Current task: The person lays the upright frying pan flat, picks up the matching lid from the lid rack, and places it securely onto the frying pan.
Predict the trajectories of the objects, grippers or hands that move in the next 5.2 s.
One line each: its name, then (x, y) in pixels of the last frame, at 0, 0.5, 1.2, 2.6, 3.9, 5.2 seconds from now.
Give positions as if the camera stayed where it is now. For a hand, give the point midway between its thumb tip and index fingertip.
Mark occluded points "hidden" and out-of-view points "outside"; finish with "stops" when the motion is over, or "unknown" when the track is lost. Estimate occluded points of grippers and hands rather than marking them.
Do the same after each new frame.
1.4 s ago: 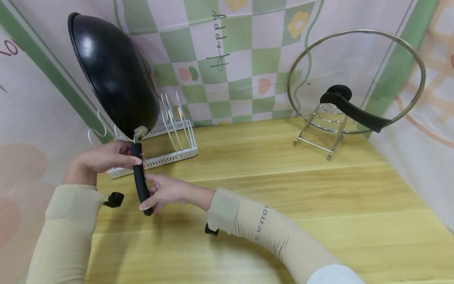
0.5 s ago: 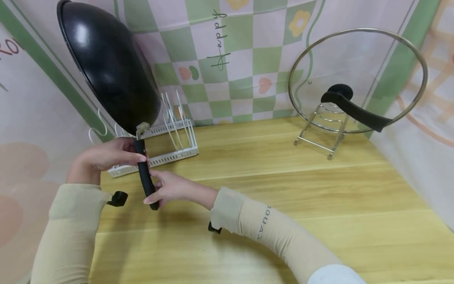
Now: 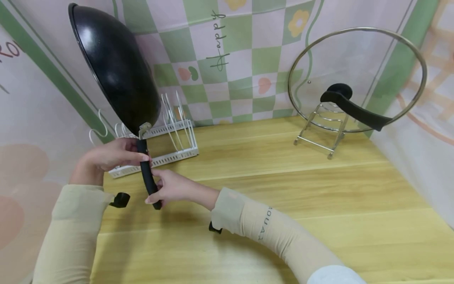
black frying pan: (118, 73) (123, 67) (135, 63) (151, 61) (167, 68) (184, 71)
left hand: (158, 156) (160, 154) (163, 151) (169, 145) (179, 150) (190, 153)
right hand: (153, 187) (156, 184) (158, 183) (161, 183) (164, 179) (172, 184)

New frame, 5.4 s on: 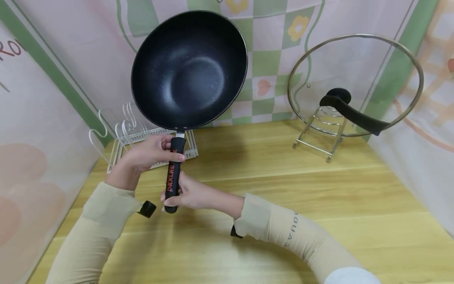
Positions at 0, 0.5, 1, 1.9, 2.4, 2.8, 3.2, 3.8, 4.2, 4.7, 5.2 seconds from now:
black frying pan: (189, 73) (198, 77) (204, 79) (221, 88) (227, 92) (228, 95) (231, 97) (233, 102) (235, 105) (237, 110) (238, 115)
left hand: (192, 155) (199, 157) (205, 159) (217, 161) (221, 162) (225, 164) (228, 165) (233, 168) (236, 169) (237, 172) (238, 174)
right hand: (173, 187) (180, 191) (186, 190) (195, 194) (198, 191) (205, 193) (209, 196) (215, 200) (219, 202) stops

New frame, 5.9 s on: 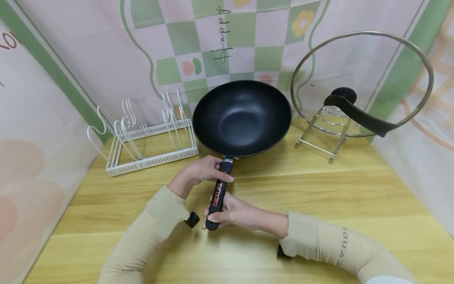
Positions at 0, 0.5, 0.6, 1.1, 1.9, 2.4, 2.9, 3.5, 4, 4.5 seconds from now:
black frying pan: (242, 120) (242, 124) (241, 125) (241, 127) (239, 131) (239, 133) (239, 134) stops
left hand: (240, 177) (240, 179) (239, 180) (239, 181) (236, 184) stops
right hand: (218, 207) (218, 209) (217, 210) (217, 210) (215, 215) (214, 215) (214, 215) (214, 215) stops

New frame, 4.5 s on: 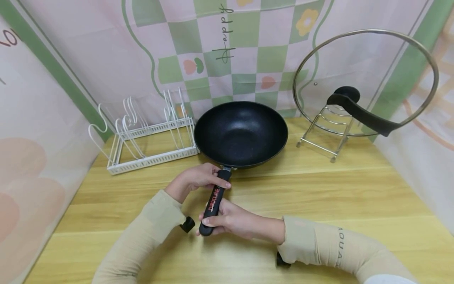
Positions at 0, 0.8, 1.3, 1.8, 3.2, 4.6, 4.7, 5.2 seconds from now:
left hand: (237, 185) (237, 183) (236, 183) (235, 181) (227, 185) (244, 155) (248, 152) (270, 136)
right hand: (212, 215) (211, 214) (209, 213) (213, 213) (247, 196) (296, 146) (299, 144) (314, 132)

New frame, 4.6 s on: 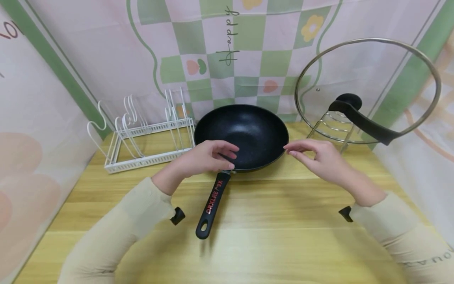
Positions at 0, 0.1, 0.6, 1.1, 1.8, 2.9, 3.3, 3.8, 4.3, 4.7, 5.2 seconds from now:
left hand: (245, 159) (250, 155) (272, 140) (285, 128) (301, 124) (322, 139) (321, 141) (320, 148) (323, 150) (322, 148) (320, 147)
right hand: (298, 151) (301, 149) (316, 137) (335, 129) (334, 125) (336, 121) (337, 122) stops

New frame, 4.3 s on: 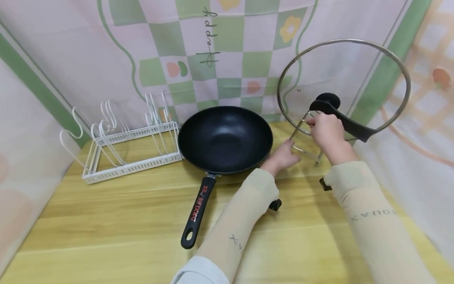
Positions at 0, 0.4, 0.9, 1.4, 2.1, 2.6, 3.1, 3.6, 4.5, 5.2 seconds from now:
left hand: (306, 149) (306, 147) (304, 146) (303, 147) (303, 137) (301, 141) (302, 142) stops
right hand: (319, 123) (320, 124) (320, 123) (319, 125) (318, 124) (319, 126) (318, 126) (326, 133) (332, 135) (331, 135)

